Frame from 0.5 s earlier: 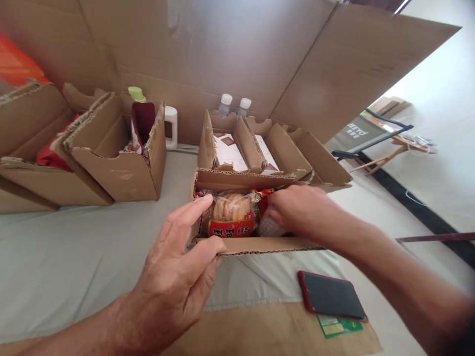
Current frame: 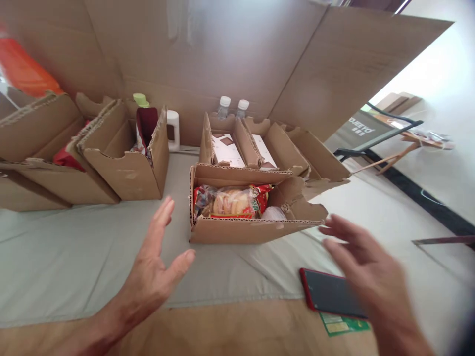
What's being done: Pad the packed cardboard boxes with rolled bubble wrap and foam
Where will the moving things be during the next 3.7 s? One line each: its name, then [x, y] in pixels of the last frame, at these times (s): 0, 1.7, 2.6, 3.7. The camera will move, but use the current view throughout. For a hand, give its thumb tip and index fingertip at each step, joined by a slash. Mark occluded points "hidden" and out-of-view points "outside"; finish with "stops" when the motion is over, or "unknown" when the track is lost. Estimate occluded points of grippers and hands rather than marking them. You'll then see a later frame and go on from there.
cardboard box with rice cracker pack: [251, 208] [209, 247] [164, 153] [164, 153]
cardboard box with maroon and white bag: [129, 153] [129, 153] [129, 153] [106, 186]
left hand: [193, 244]/[176, 200] [157, 268]/[146, 228] [165, 197]/[166, 194] [78, 299]/[84, 275]

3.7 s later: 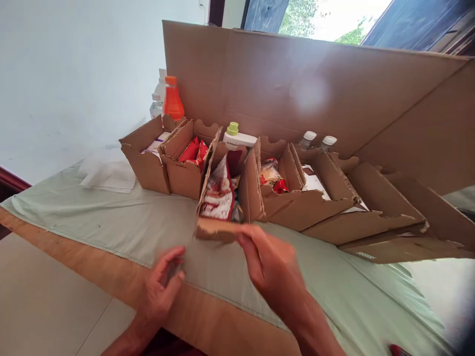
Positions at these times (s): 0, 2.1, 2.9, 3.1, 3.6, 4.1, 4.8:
bubble wrap strip: hidden [157, 313] [199, 305] [194, 283] [192, 296] [210, 279] [158, 251]
cardboard box with maroon and white bag: [229, 193] [298, 227] stops
left hand: [180, 269]/[182, 252] [139, 309]/[147, 309] [201, 278]/[208, 263] [196, 252]/[202, 238] [207, 250]/[213, 232] [177, 235]/[180, 227] [149, 294]/[150, 303]
right hand: [245, 237]/[235, 238] [241, 340]/[253, 283] [213, 348]/[208, 313] [202, 355]/[195, 338] [208, 349]/outside [245, 328]/[238, 325] [171, 309]/[152, 283]

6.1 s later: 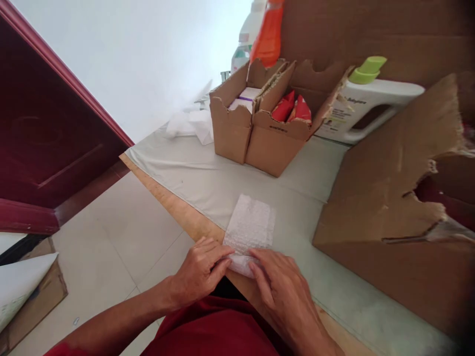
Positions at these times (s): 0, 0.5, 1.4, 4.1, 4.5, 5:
bubble wrap strip: [249, 234] [247, 244] [265, 299] outside stops
cardboard box with maroon and white bag: [408, 222] [408, 222] [408, 222] [408, 222] outside hidden
left hand: [226, 258]/[234, 255] [229, 260]/[239, 251] [271, 295]/[271, 268] [294, 283]/[304, 281] [469, 292]/[418, 209] [417, 310]/[381, 244]
right hand: [260, 264]/[248, 258] [259, 269]/[247, 260] [301, 296]/[300, 268] unknown

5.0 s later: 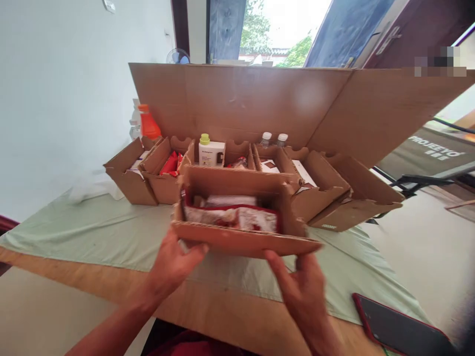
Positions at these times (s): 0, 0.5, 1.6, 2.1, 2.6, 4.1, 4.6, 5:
bubble wrap strip: hidden hidden hidden hidden hidden hidden [89, 182] [98, 258]
cardboard box with maroon and white bag: [239, 213] [203, 227] [200, 195] [205, 174] [201, 169] stops
left hand: [205, 245]/[200, 223] [168, 230]/[175, 214] [183, 238]/[185, 232] [192, 203]/[190, 199] [183, 265]/[191, 259] [143, 218]/[142, 206] [87, 181]/[83, 182] [57, 234]/[66, 234]
right hand: [271, 253]/[287, 225] [226, 286]/[242, 254] [218, 238]/[214, 228] [220, 238]/[215, 235] [186, 197]/[182, 180] unknown

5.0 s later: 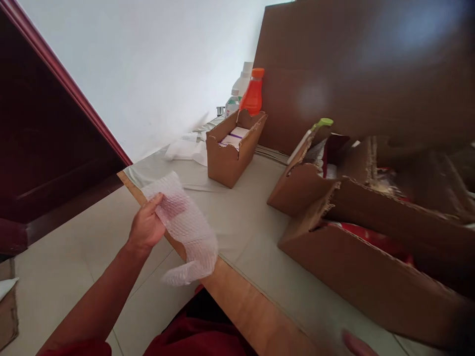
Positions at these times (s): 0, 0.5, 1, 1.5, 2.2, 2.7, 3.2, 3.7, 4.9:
bubble wrap strip: [187, 225] [235, 273] [325, 355] [314, 330] [311, 326] [311, 329] [320, 336] [320, 336] [313, 325]
cardboard box with red snack packets: [379, 257] [379, 257] [379, 257] [379, 257] [379, 257] [379, 257] [379, 257] [385, 280] [411, 264]
left hand: [167, 191]/[169, 193] [215, 209]/[210, 204] [244, 285]/[237, 260] [239, 262]/[235, 246] [238, 262]/[232, 245] [239, 263]/[233, 245] [245, 257]/[237, 236] [303, 280]/[299, 255] [241, 267]/[236, 256]

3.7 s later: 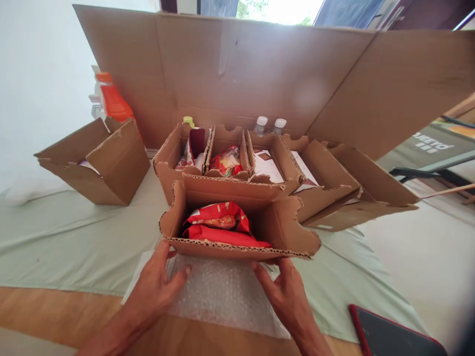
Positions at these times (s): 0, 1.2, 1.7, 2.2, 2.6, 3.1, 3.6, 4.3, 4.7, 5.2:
bubble wrap strip: [212, 295] [207, 288] [164, 310] [129, 313] [145, 265] [149, 257] [148, 258] [144, 264] [139, 275] [138, 288]
cardboard box with red snack packets: [234, 222] [237, 206] stops
left hand: [186, 258]/[184, 237] [139, 282]/[135, 273] [123, 235]/[132, 223] [111, 293]/[132, 271] [116, 311]/[130, 277] [133, 290]/[134, 257] [112, 328]/[126, 308] [111, 307]/[120, 290] [114, 312]/[124, 296] [118, 317]/[125, 299]
right hand: [254, 258]/[260, 257] [269, 292]/[270, 276] unknown

